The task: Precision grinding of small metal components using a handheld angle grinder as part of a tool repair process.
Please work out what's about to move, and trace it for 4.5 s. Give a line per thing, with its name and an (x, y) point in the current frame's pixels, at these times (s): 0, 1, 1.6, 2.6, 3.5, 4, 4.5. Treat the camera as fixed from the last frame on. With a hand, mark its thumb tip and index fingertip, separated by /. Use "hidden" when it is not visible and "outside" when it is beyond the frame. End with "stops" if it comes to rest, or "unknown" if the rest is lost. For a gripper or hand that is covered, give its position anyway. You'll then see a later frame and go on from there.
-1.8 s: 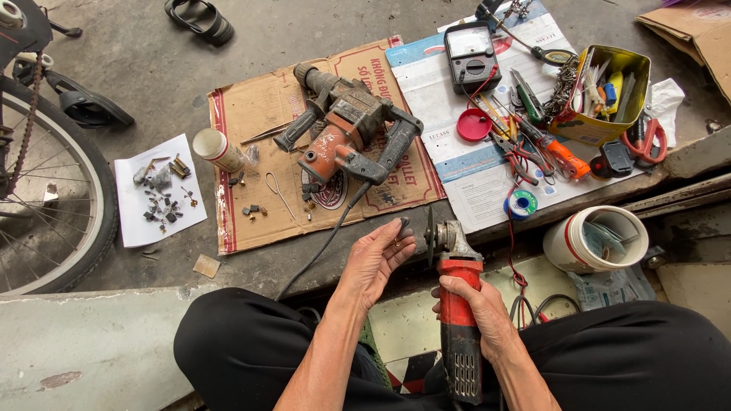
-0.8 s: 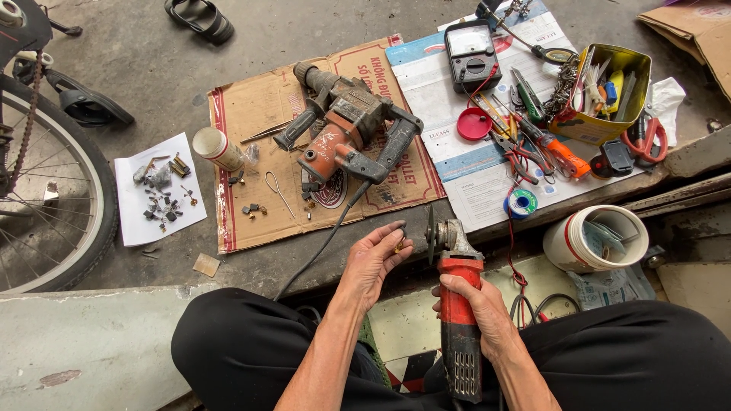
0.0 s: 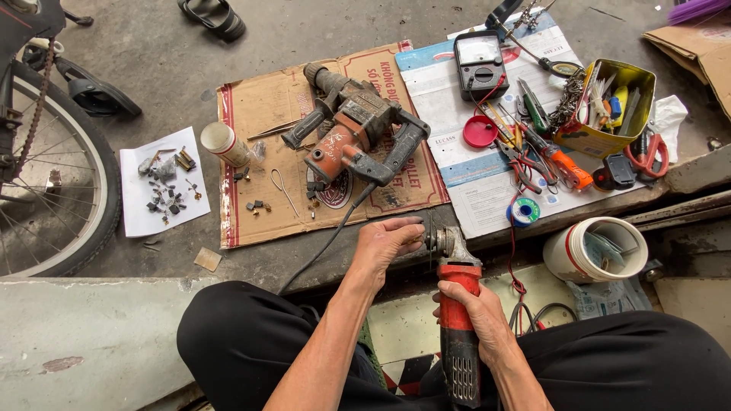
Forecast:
small carbon brush with brass cap: (424, 233) (422, 233) (422, 233) (411, 236) (425, 230) (423, 237) (407, 238)
left hand: (421, 230)/(421, 222) (421, 232)/(421, 224) (421, 233)/(422, 226) (409, 232)/(411, 226) (424, 229)/(425, 222) (419, 237)/(421, 231) (399, 237)/(404, 231)

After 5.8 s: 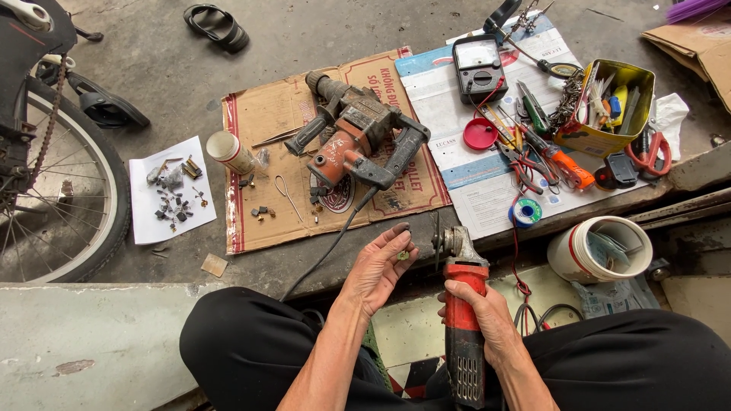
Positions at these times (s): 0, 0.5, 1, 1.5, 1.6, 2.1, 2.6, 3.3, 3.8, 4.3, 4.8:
small carbon brush with brass cap: (405, 242) (407, 242) (409, 243) (410, 240) (410, 240) (414, 241) (415, 240) (416, 238) (427, 239) (411, 230) hidden
left hand: (403, 237)/(406, 227) (400, 240)/(405, 227) (404, 245)/(409, 232) (404, 239)/(407, 229) (403, 238)/(409, 228) (407, 235)/(412, 227) (411, 234)/(414, 226) (411, 237)/(415, 226) (424, 235)/(426, 225) (398, 236)/(401, 229) (381, 266)/(377, 257)
right hand: (452, 285)/(448, 288) (453, 285)/(449, 287) (454, 285)/(450, 286) (454, 286)/(449, 287) (454, 286)/(449, 287) (452, 287)/(448, 291) (455, 287)/(450, 290) (455, 288)/(451, 290) (452, 290)/(449, 293) (456, 290)/(452, 291) (466, 290)/(458, 290)

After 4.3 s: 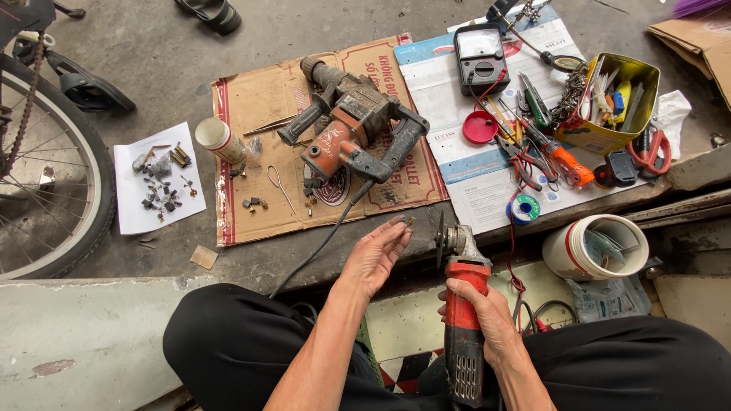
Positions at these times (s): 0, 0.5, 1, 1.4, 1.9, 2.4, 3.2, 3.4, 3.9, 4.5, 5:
red and black angle grinder: (465, 308) (470, 310) (476, 302) (475, 295) (475, 292) (477, 290) (474, 292) (475, 294) (476, 294) (470, 311) (464, 304)
small carbon brush with brass cap: (410, 223) hidden hidden hidden hidden hidden hidden hidden (387, 291) (400, 258) (404, 270)
left hand: (397, 228)/(399, 221) (378, 258)/(374, 248) (391, 290)/(388, 287) (404, 290)/(390, 300) (402, 286)/(382, 295) (393, 290)/(381, 298) (398, 287)/(390, 299) (399, 286)/(390, 301) (394, 289)/(391, 296) (391, 259)/(387, 244) (401, 277)/(402, 262)
right hand: (455, 284)/(449, 284) (465, 284)/(456, 284) (473, 279)/(468, 279) (472, 271)/(467, 274) (473, 269)/(468, 271) (474, 270)/(468, 273) (471, 272)/(467, 275) (471, 273)/(467, 275) (474, 273)/(469, 274) (468, 284)/(460, 284) (467, 281)/(455, 271)

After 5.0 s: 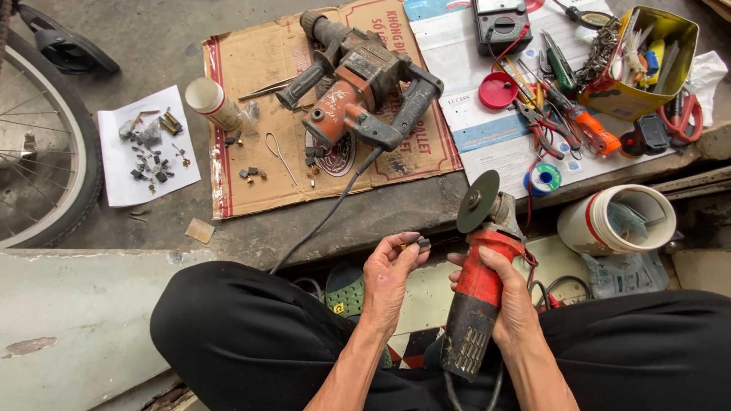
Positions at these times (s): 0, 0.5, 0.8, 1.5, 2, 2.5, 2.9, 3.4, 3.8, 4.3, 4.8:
small carbon brush with brass cap: (419, 243) (436, 251) (439, 252) (432, 252) (434, 248) (437, 253) (437, 255) (422, 233) (425, 215) (428, 214) (426, 207)
left hand: (416, 250)/(417, 236) (437, 260)/(439, 247) (441, 264)/(440, 250) (430, 256)/(431, 247) (439, 257)/(441, 254) (435, 258)/(428, 240) (431, 254)/(433, 249) (414, 230)/(417, 223) (415, 215)/(421, 209) (419, 210)/(422, 202) (420, 206)/(422, 191)

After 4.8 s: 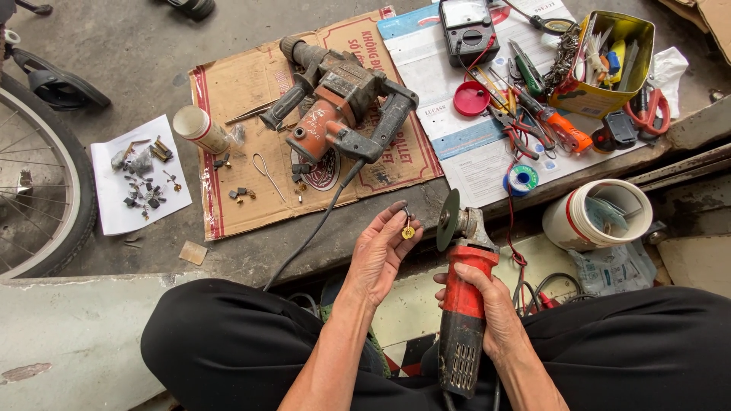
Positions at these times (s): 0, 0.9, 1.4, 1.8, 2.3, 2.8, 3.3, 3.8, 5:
red and black angle grinder: (466, 295) (465, 296) (466, 297) (458, 297) (452, 295) stops
small carbon brush with brass cap: (407, 219) (412, 215) (411, 216) (418, 222) (417, 221) (416, 229) (417, 233) (416, 232) (421, 228)
left hand: (400, 218)/(403, 204) (404, 220)/(406, 208) (402, 220)/(405, 211) (414, 222)/(412, 206) (416, 221)/(409, 204) (416, 238)/(407, 219) (415, 244)/(406, 225) (417, 242)/(407, 222) (420, 239)/(410, 220)
right hand: (463, 267)/(452, 264) (461, 270)/(451, 267) (458, 273)/(452, 271) (448, 272)/(443, 271) (440, 271)/(436, 272) stops

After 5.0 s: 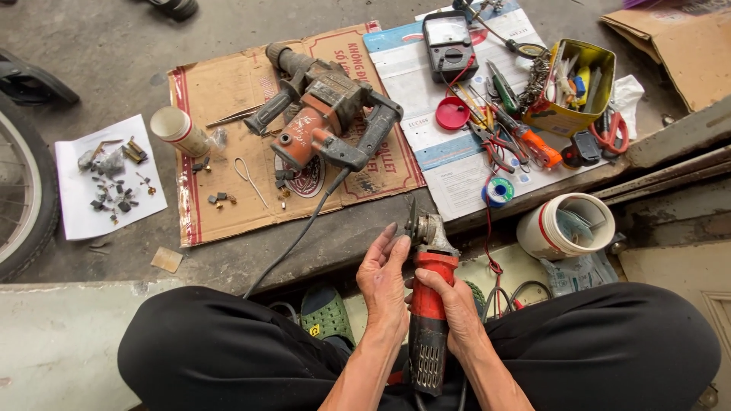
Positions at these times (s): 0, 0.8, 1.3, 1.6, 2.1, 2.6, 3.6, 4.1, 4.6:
red and black angle grinder: (431, 297) (428, 299) (435, 298) (442, 300) (444, 295) (460, 211) (457, 175) (444, 150) (448, 162)
small carbon brush with brass cap: (405, 233) (405, 237) (397, 238) (386, 235) (385, 233) hidden hidden hidden hidden
left hand: (405, 244)/(395, 226) (405, 248)/(394, 228) (393, 247)/(386, 234) (380, 245)/(383, 242) (378, 242)/(378, 236) (409, 281)/(413, 277) unknown
right hand: (425, 274)/(416, 273) (423, 275)/(416, 274) (429, 273)/(421, 274) (433, 274)/(425, 276) (434, 272)/(427, 273) (457, 192)/(448, 193) (463, 155)/(442, 164) (426, 168)/(438, 171) (433, 167)/(444, 176)

